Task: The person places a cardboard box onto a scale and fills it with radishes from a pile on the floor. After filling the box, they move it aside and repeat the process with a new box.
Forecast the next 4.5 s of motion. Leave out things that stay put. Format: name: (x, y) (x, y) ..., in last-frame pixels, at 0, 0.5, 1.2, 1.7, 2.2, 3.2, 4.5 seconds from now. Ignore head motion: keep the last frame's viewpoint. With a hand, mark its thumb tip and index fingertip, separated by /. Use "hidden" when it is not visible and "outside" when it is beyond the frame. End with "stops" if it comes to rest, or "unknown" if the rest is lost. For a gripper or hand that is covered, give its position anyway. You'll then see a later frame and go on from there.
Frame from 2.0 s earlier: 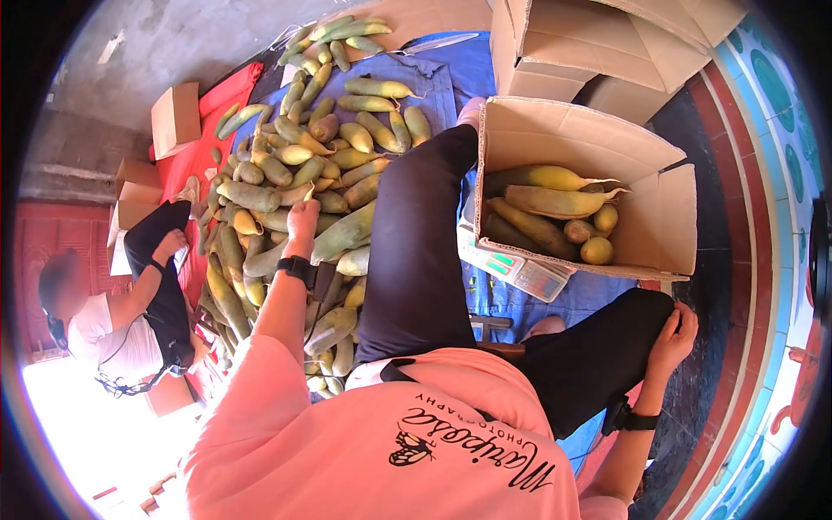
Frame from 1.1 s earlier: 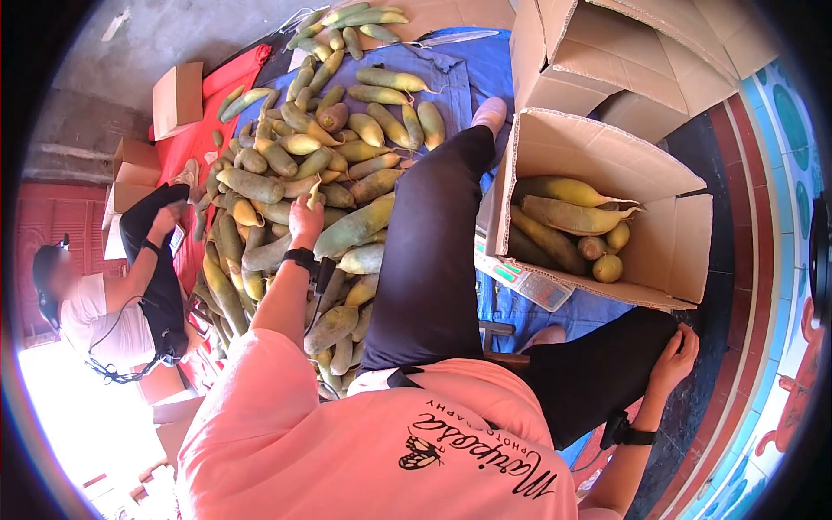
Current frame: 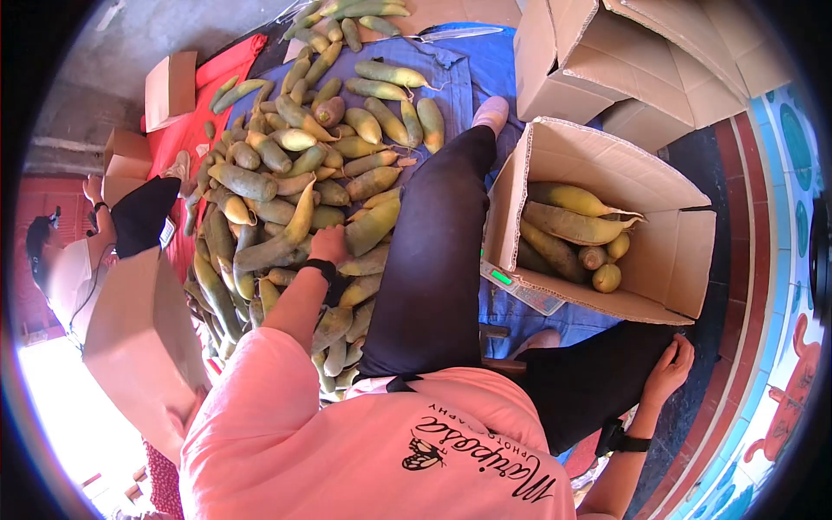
curved radish with pointed yellow tip: (283, 244) (283, 244) (283, 244) (275, 249) (282, 251) (298, 262) hidden
plump green-yellow radish: hidden hidden hidden hidden hidden (225, 247) (482, 125)
left hand: (349, 255)/(337, 231) (339, 202)/(330, 185) (365, 251)/(350, 218) (324, 211)/(309, 192) (341, 231)/(329, 225) (253, 257)/(235, 236) (491, 243)/(485, 152)

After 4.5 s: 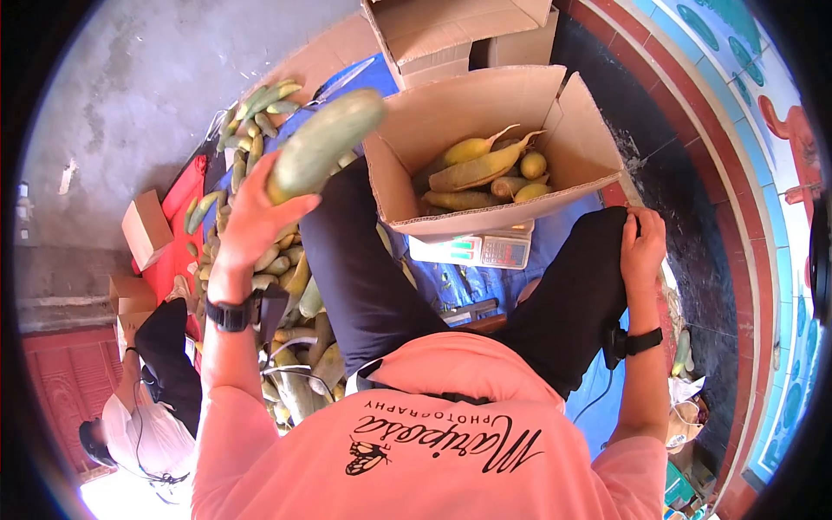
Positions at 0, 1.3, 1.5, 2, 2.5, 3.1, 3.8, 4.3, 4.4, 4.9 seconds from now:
open cardboard box: (489, 149) (489, 149) (489, 149) (490, 152) (482, 147) (572, 137) (698, 340) (623, 424) (626, 423) (630, 448)
plump green-yellow radish: (325, 140) (502, 155) stops
left hand: (316, 200)/(298, 154) (355, 170)/(350, 157) (372, 177)/(366, 165) (390, 157)/(373, 180) (379, 159)/(373, 177) (478, 71)/(472, 83) (666, 265)/(656, 260) (672, 370)/(657, 363) (691, 334)/(672, 320) (398, 187)/(385, 186)
right hand: (633, 217)/(634, 212) (639, 218)/(639, 213) (638, 216)/(638, 212) (610, 126)/(616, 137) (594, 131)/(593, 139) (664, 184)/(662, 184) (676, 398)/(682, 395) (637, 474)/(641, 477) (647, 470)/(651, 472) (689, 377)/(691, 372)

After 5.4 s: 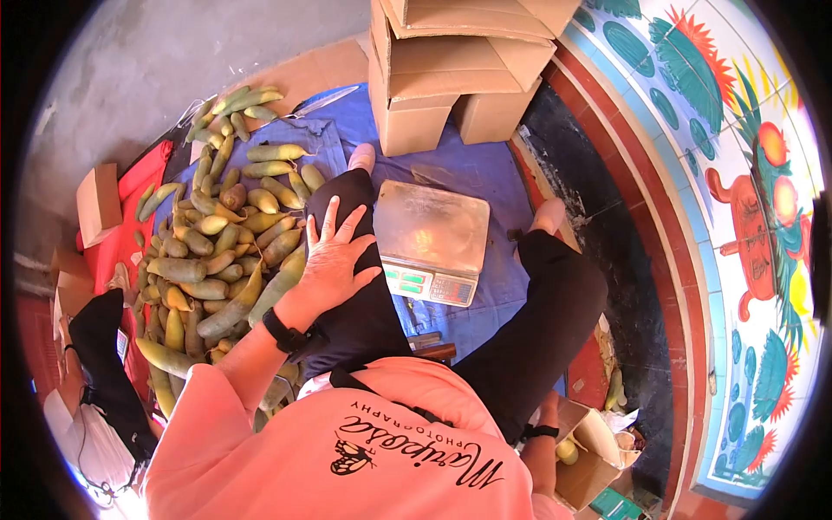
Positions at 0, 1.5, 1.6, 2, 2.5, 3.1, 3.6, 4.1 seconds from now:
open cardboard box: hidden outside outside outside outside (504, 170) (466, 202) (460, 196)
left hand: (372, 271)/(370, 243) (305, 231)/(295, 221) (294, 231)/(284, 221) (286, 230)/(275, 219) (289, 235)/(277, 224) (284, 237)/(275, 226) (287, 228)/(281, 219) (289, 226)/(286, 217)
right hand: (542, 386)/(541, 387) outside outside outside (772, 102)/(759, 93) (647, 184)/(640, 179) (562, 195)/(562, 192) (555, 193)/(557, 191)

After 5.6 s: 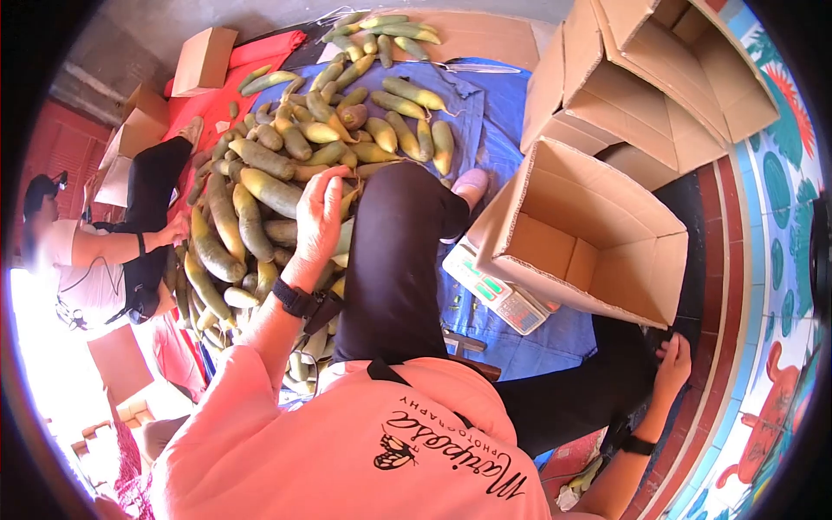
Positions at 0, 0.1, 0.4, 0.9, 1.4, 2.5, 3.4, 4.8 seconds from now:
long thick green radish: (274, 192) (274, 192) (282, 197) (276, 191) (288, 211) (536, 395) (610, 220) (576, 235)
left hand: (339, 182)/(343, 174) (322, 186)/(324, 180) (305, 206)/(287, 214) (315, 194)/(287, 213) (285, 219)/(298, 220) (448, 412)/(518, 328) (539, 193)/(525, 144) (531, 187)/(537, 138)
right hand: (673, 339)/(671, 335) (670, 345)/(668, 341) (664, 349)/(664, 346) (661, 347)/(662, 344) (661, 345)/(662, 343) (616, 391)/(635, 347) (656, 273)/(664, 228) (625, 256)/(621, 244)

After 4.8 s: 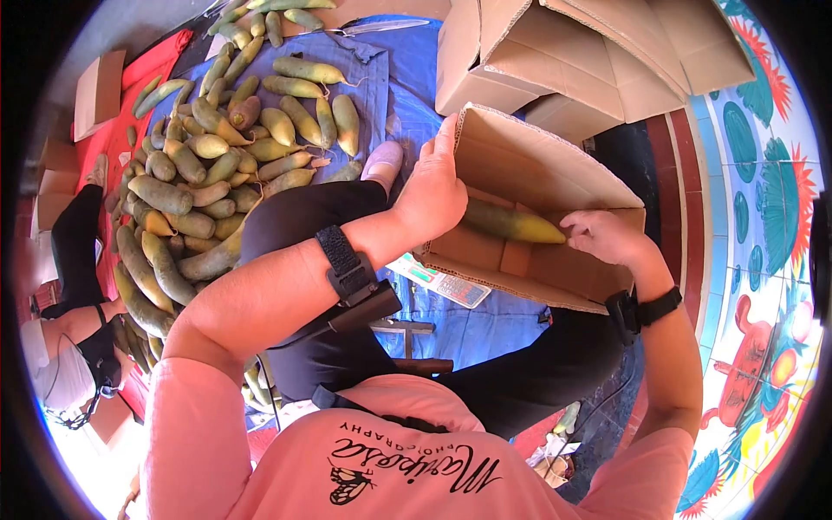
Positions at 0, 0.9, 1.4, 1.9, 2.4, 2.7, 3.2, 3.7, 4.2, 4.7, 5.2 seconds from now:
long thick green radish: (511, 224) (502, 220) (489, 224) stops
large pale green radish with yellow tip: (253, 263) (253, 263) (253, 263) (253, 263) (253, 263) (276, 238) (287, 240) (216, 154) (594, 267) (588, 231) (496, 183)
left hand: (447, 180)/(448, 116) (439, 192)/(441, 121) (439, 186)/(446, 120) (400, 135)/(383, 72) (231, 240)/(226, 229) (277, 258)/(267, 228) (289, 267)/(271, 237) (232, 217)/(206, 174) (493, 258)/(598, 216) (458, 255)/(489, 179) (443, 265)/(469, 205)
right hand: (572, 237)/(566, 221) (511, 238)/(498, 202) (525, 213)/(514, 192) (651, 333)/(652, 324) (616, 347)/(618, 342) (616, 344)/(617, 339) (616, 345)/(617, 341) (636, 341)/(639, 333) (609, 298)/(647, 246) (626, 278)/(644, 230) (531, 213)/(533, 177)

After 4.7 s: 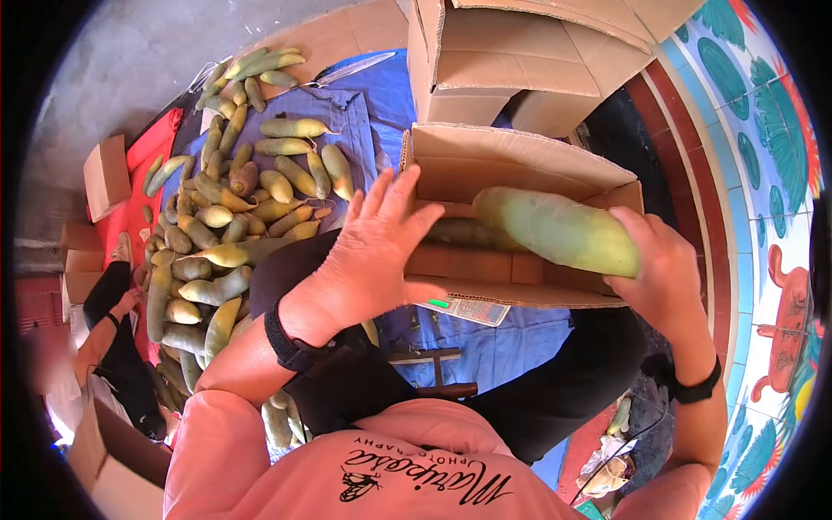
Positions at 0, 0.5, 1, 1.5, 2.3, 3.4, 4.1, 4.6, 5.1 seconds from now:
large pale green radish with yellow tip: (556, 230) (471, 199) (478, 213) stops
tapered green and yellow radish: (221, 329) (221, 329) (221, 329) (221, 329) (222, 320) (574, 227) (504, 255) (482, 271) (482, 271)
left hand: (428, 284)/(438, 203) (422, 295)/(433, 232) (428, 290)/(431, 232) (274, 236)/(263, 184) (234, 334)/(210, 323) (463, 278)/(457, 206) (435, 292)/(431, 258) (435, 290)/(430, 261) (381, 274)/(371, 243)
right hand: (621, 269)/(624, 211) (518, 221)/(513, 183) (526, 221)/(515, 198) (664, 316)/(666, 306) (649, 333)/(649, 328) (593, 330)/(622, 250) (538, 271)/(526, 239) (552, 235)/(538, 220) (668, 327)/(669, 315)

